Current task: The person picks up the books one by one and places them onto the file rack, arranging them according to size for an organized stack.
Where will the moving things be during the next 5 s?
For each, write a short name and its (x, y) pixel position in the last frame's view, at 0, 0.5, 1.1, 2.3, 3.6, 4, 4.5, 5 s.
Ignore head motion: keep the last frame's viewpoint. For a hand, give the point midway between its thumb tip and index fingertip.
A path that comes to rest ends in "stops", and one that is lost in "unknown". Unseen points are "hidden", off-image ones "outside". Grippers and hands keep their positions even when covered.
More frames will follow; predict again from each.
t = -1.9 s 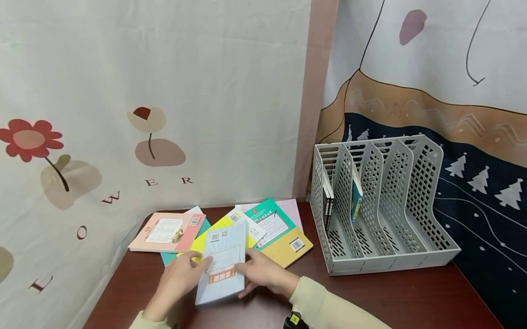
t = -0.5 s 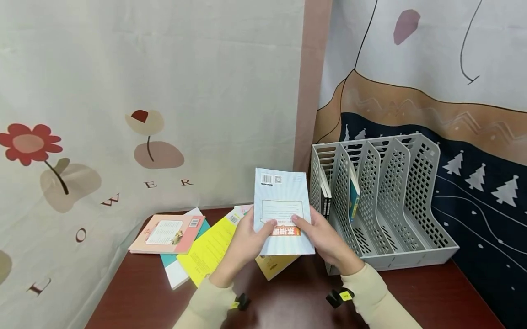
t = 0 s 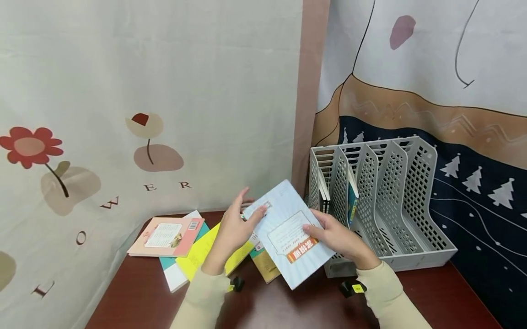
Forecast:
light blue book with orange title: (288, 234) (285, 251) (278, 228) (272, 251) (277, 233) (282, 230) (294, 227) (347, 224)
left hand: (252, 199) (266, 229) (251, 211) (253, 231) (261, 232) (265, 231) (264, 224) (292, 235)
right hand: (292, 221) (287, 233) (297, 209) (282, 229) (292, 217) (288, 214) (301, 212) (351, 207)

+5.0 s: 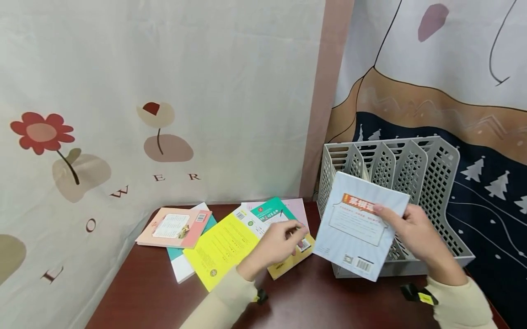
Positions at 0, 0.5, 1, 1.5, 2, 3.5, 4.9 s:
light blue book with orange title: (361, 226) (417, 223) (395, 194) (373, 186) (366, 186) (385, 194) (385, 194)
left hand: (302, 234) (326, 234) (329, 235) (330, 236) (330, 237) (315, 242) (205, 250)
right hand: (366, 208) (422, 201) (401, 192) (367, 184) (354, 192) (354, 228) (274, 249)

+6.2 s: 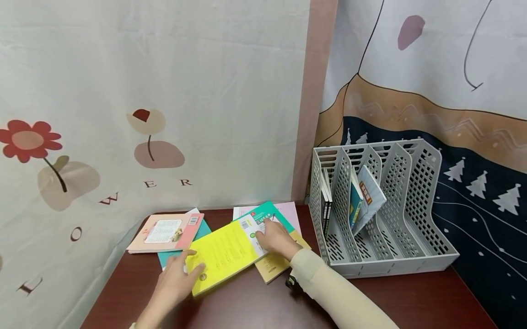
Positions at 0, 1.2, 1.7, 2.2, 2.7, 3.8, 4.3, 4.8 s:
bright yellow book: (228, 253) (272, 214) (276, 221) (265, 238) (265, 262) (274, 222) (276, 215) (274, 225)
left hand: (192, 260) (229, 209) (238, 211) (229, 208) (239, 217) (243, 207) (256, 213) (255, 217)
right hand: (253, 226) (296, 205) (298, 213) (294, 217) (276, 248) (281, 222) (280, 221) (288, 219)

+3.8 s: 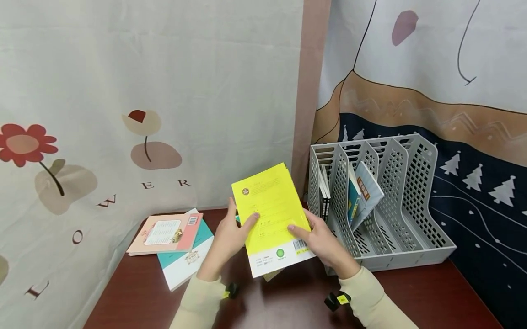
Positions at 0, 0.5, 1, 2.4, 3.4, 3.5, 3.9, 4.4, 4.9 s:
bright yellow book: (273, 220) (275, 213) (272, 223) (311, 216) (415, 215) (421, 213) (435, 198) (404, 187) (390, 186)
left hand: (242, 205) (255, 212) (254, 215) (259, 220) (310, 234) (310, 233) (312, 233) (321, 241) (321, 240)
right hand: (280, 220) (279, 219) (287, 217) (322, 203) (428, 198) (435, 194) (442, 180) (411, 179) (390, 181)

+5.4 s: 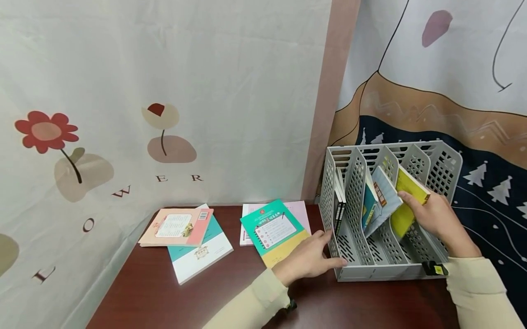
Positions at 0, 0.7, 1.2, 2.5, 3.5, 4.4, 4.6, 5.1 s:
green and yellow book: (276, 233) (276, 233) (276, 233) (276, 233) (280, 240) (284, 237) (284, 228) (284, 215)
left hand: (334, 246) (333, 246) (333, 247) (279, 245) (259, 252) (255, 247) (254, 241) (257, 218)
right hand: (398, 192) (392, 198) (391, 213) (297, 245) (296, 239) (291, 229) (292, 224) (294, 219)

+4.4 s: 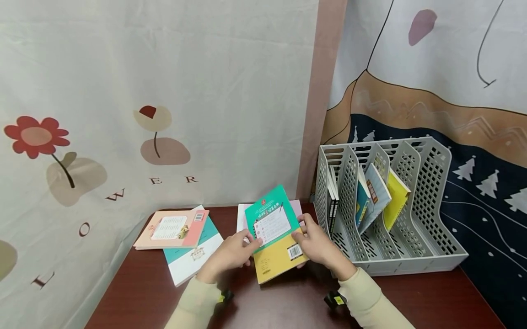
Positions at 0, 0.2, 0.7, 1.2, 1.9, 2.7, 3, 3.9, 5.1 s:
green and yellow book: (276, 234) (275, 225) (274, 212) (269, 221) (272, 235) (282, 238) (289, 229) (368, 222) (465, 222)
left hand: (251, 246) (249, 240) (252, 217) (245, 216) (247, 220) (255, 225) (248, 223) (280, 235) (325, 239)
right hand: (286, 228) (287, 222) (288, 217) (288, 231) (294, 214) (292, 216) (298, 213) (377, 209) (487, 190)

